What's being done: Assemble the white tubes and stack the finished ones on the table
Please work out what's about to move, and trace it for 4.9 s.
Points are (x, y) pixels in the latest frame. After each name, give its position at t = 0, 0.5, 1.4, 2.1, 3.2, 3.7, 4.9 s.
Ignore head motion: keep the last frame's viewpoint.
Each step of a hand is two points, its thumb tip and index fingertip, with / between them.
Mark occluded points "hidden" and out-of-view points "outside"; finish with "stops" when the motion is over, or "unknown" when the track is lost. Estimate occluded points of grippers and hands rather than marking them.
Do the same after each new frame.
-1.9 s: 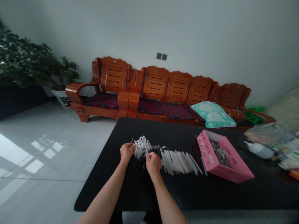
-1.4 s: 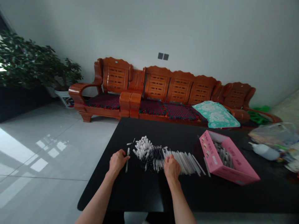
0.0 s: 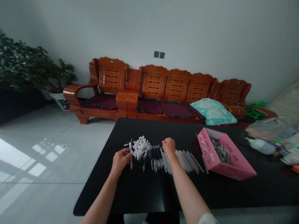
white pen tube: (131, 156) (136, 154) (135, 154) (134, 153) (135, 152) (127, 149) (111, 148)
left hand: (132, 153)/(132, 150) (137, 151)/(138, 147) (135, 151)/(135, 148) (135, 150)/(134, 147) (135, 150)/(134, 147) (127, 148)/(127, 144) (111, 148)/(110, 145)
right hand: (163, 141)/(164, 144) (146, 154)/(144, 159) (141, 164)/(140, 170) (139, 161)/(140, 168) (140, 161)/(139, 167) (151, 161)/(150, 164) (169, 166)/(168, 173)

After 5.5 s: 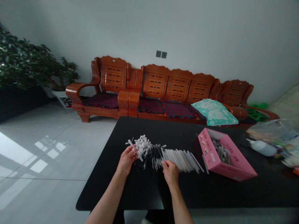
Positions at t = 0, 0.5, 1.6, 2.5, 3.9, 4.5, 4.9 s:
white pen tube: (135, 150) (144, 156) (156, 164) hidden hidden hidden hidden
left hand: (136, 149)/(136, 146) (141, 149)/(143, 145) (133, 145)/(133, 145) (127, 152)/(127, 154) (132, 153)/(133, 151) (134, 153)/(133, 151) (134, 144)/(134, 143)
right hand: (164, 161)/(163, 166) (148, 161)/(144, 167) (158, 167)/(157, 175) (176, 162)/(176, 163) (161, 157)/(160, 159) (159, 157)/(159, 159) (168, 148)/(167, 150)

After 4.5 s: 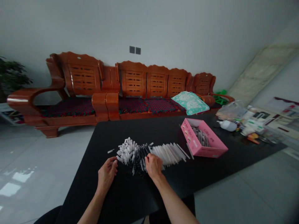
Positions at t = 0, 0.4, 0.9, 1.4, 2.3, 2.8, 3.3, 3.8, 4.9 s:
white pen tube: hidden hidden (150, 151) (148, 149) (118, 157) (119, 159) (112, 158) (114, 157) (119, 162)
left hand: (118, 161)/(118, 159) (117, 152)/(117, 150) (122, 156)/(123, 153) (123, 156)/(123, 153) (121, 160)/(122, 155) (122, 161)/(122, 156) (113, 156)/(115, 152) (116, 158)/(117, 155) (122, 163)/(122, 162)
right hand: (147, 157)/(147, 160) (155, 146)/(154, 148) (153, 154)/(153, 155) (150, 151)/(149, 153) (146, 158)/(146, 160) (145, 159)/(145, 161) (135, 180)/(136, 185) (135, 178)/(135, 183) (136, 168)/(132, 167)

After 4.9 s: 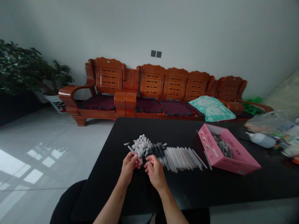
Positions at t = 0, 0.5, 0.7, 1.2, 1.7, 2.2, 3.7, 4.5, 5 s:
white pen tube: (135, 154) (128, 154) (129, 153) stops
left hand: (138, 155)/(137, 154) (131, 153)/(131, 153) (132, 153)/(132, 153) (134, 154)/(133, 155) stops
right hand: (149, 163)/(146, 161) (140, 172)/(138, 173) (143, 163)/(141, 165) (142, 163)/(141, 162) (142, 159)/(141, 158) stops

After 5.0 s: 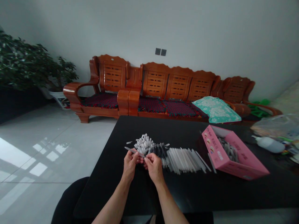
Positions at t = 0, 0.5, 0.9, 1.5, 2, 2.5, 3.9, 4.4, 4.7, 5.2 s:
white pen tube: (134, 152) (134, 152) (134, 152) (134, 152) (135, 153) (136, 153) (147, 156) (141, 156) (140, 157) (142, 161)
white pen cap: (129, 142) (129, 142) (129, 142) (129, 142) (129, 142) (129, 142) (131, 144) (131, 148) (132, 149) (136, 153)
left hand: (139, 153)/(137, 152) (138, 152)/(136, 151) (138, 152)/(137, 151) (138, 153)/(137, 151) (139, 153)/(137, 152) (140, 154)/(138, 153) (130, 146)/(131, 144) (130, 148)/(132, 145) (131, 148)/(133, 146) (137, 150)/(138, 148)
right hand: (145, 157)/(144, 159) (146, 155)/(144, 161) (147, 154)/(144, 162) (145, 156)/(144, 159) (145, 157)/(143, 161) (146, 156)/(144, 163) (153, 164)/(151, 162) (150, 166)/(148, 165) (149, 166)/(148, 166) (147, 167)/(146, 167)

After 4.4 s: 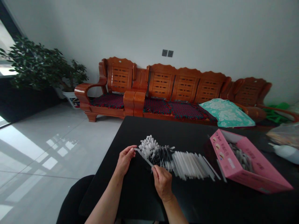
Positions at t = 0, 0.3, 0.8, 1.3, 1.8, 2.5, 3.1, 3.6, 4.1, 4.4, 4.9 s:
white pen tube: (145, 158) (145, 159) (146, 162) (148, 161) (150, 161) (129, 150) (122, 144) (123, 147) (125, 148) stops
white pen cap: (135, 149) (136, 150) (140, 154) hidden hidden hidden hidden hidden hidden hidden hidden
left hand: (134, 149)/(137, 146) (135, 149)/(138, 147) (141, 151)/(142, 149) (147, 154)/(148, 153) (148, 154)/(150, 154) (129, 141)/(126, 136) (122, 144)/(123, 141) (118, 140)/(117, 140) (122, 144)/(124, 142) (125, 146)/(126, 145) (124, 145)/(125, 145)
right hand: (154, 169)/(152, 168) (154, 169)/(152, 169) (152, 170)/(150, 170) (152, 169)/(151, 173) (155, 170)/(152, 175) (155, 168)/(153, 164) (155, 167)/(152, 166) stops

